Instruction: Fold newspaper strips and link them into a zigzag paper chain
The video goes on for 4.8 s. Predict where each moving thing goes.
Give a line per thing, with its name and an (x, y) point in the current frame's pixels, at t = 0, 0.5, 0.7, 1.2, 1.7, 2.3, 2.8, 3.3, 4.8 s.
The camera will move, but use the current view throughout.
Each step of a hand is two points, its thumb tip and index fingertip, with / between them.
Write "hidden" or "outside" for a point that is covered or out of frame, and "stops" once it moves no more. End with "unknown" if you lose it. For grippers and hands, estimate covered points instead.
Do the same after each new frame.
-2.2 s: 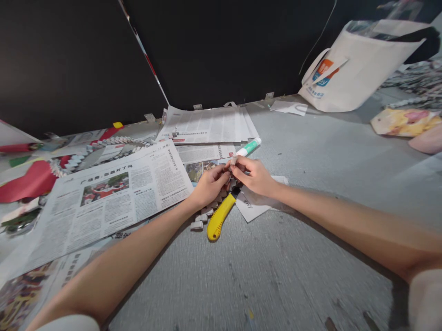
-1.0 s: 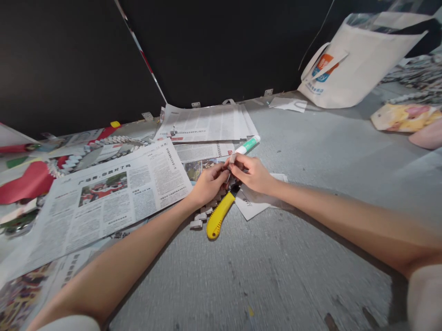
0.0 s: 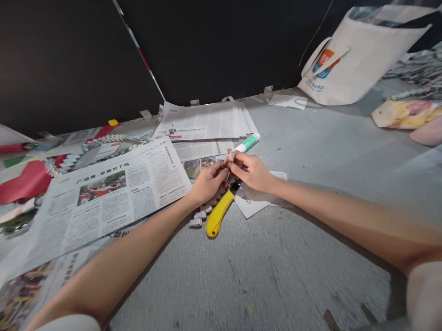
right hand: (229, 165)/(228, 167) (229, 165)/(227, 167) (229, 165)/(228, 167) (229, 164)/(227, 167) (229, 164)/(229, 168) (229, 164)/(228, 167) (229, 164)/(228, 167) (227, 163)/(226, 162) (227, 165)/(214, 164)

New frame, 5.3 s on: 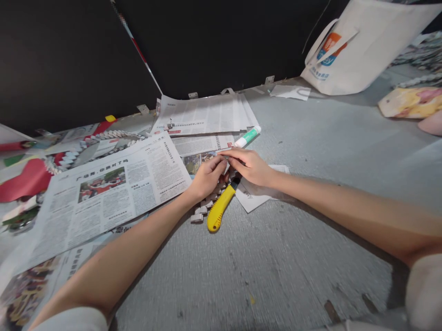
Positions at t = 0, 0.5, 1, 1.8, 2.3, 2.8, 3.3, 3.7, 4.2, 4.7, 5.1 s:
right hand: (229, 159)/(215, 158) (229, 160)/(219, 162) (228, 160)/(223, 167) (227, 160)/(228, 168) stops

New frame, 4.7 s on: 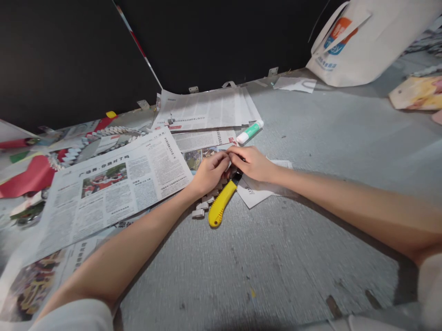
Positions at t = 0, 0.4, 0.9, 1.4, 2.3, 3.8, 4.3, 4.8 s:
left hand: (229, 158)/(229, 167) (229, 158)/(229, 168) (228, 158)/(230, 165) (228, 155)/(230, 160) (227, 158)/(230, 159) (227, 163)/(228, 164) stops
right hand: (229, 156)/(230, 164) (228, 156)/(229, 164) (228, 153)/(223, 148) (229, 152)/(226, 154) (229, 156)/(219, 152) (229, 161)/(223, 161) stops

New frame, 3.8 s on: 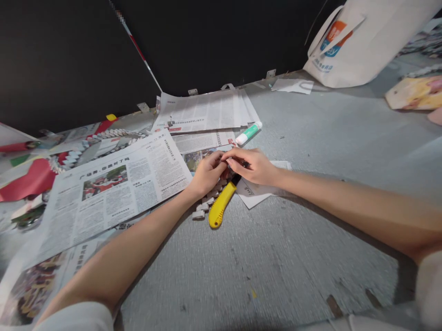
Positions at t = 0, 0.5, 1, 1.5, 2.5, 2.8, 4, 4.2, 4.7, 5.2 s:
left hand: (227, 164)/(228, 165) (226, 165)/(228, 166) (225, 164)/(228, 166) (228, 157)/(222, 163) stops
right hand: (229, 162)/(223, 163) (228, 163)/(222, 164) (226, 164)/(221, 163) (225, 165)/(222, 156) (223, 163)/(232, 165) (224, 165)/(231, 167) (221, 168)/(234, 171) stops

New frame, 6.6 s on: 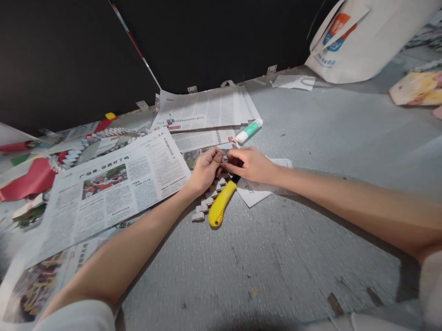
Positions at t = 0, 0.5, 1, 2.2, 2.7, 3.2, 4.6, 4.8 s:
zigzag newspaper chain: (214, 195) (214, 195) (214, 194) (214, 195) (214, 195) (206, 203) (209, 188) (210, 189)
small folded newspaper strip: (225, 158) (224, 153) (225, 155) hidden hidden (225, 144) (225, 149) (226, 148)
left hand: (226, 151)/(221, 163) (226, 151)/(224, 158) (224, 153)/(227, 157) (226, 157)/(224, 157) (225, 155)/(226, 158) (230, 164)/(224, 161) (222, 153)/(216, 146) (222, 153)/(218, 148)
right hand: (222, 165)/(234, 168) (224, 161)/(235, 168) (225, 162)/(238, 169) (221, 168)/(222, 173) (224, 165)/(232, 173) (233, 140)/(230, 141) (229, 153)/(230, 158) (229, 157)/(227, 163)

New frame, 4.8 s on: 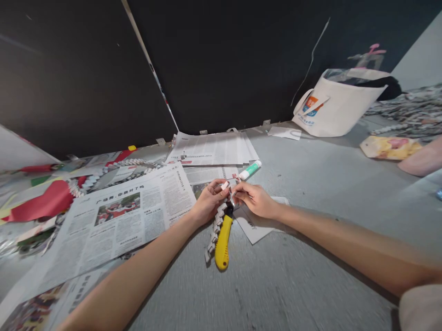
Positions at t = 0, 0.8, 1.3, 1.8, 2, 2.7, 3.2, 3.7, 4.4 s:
zigzag newspaper chain: (218, 222) (209, 225) (210, 229) (215, 226) (217, 228) (221, 223) (219, 223) (220, 223) (222, 219)
small folded newspaper strip: (233, 185) (231, 189) (227, 191) (230, 190) (229, 190) (233, 186) stops
left hand: (230, 189)/(226, 184) (227, 186)/(226, 188) (217, 183)/(216, 193) (218, 191)/(217, 191) (224, 193)/(219, 191) (232, 190)/(228, 185) stops

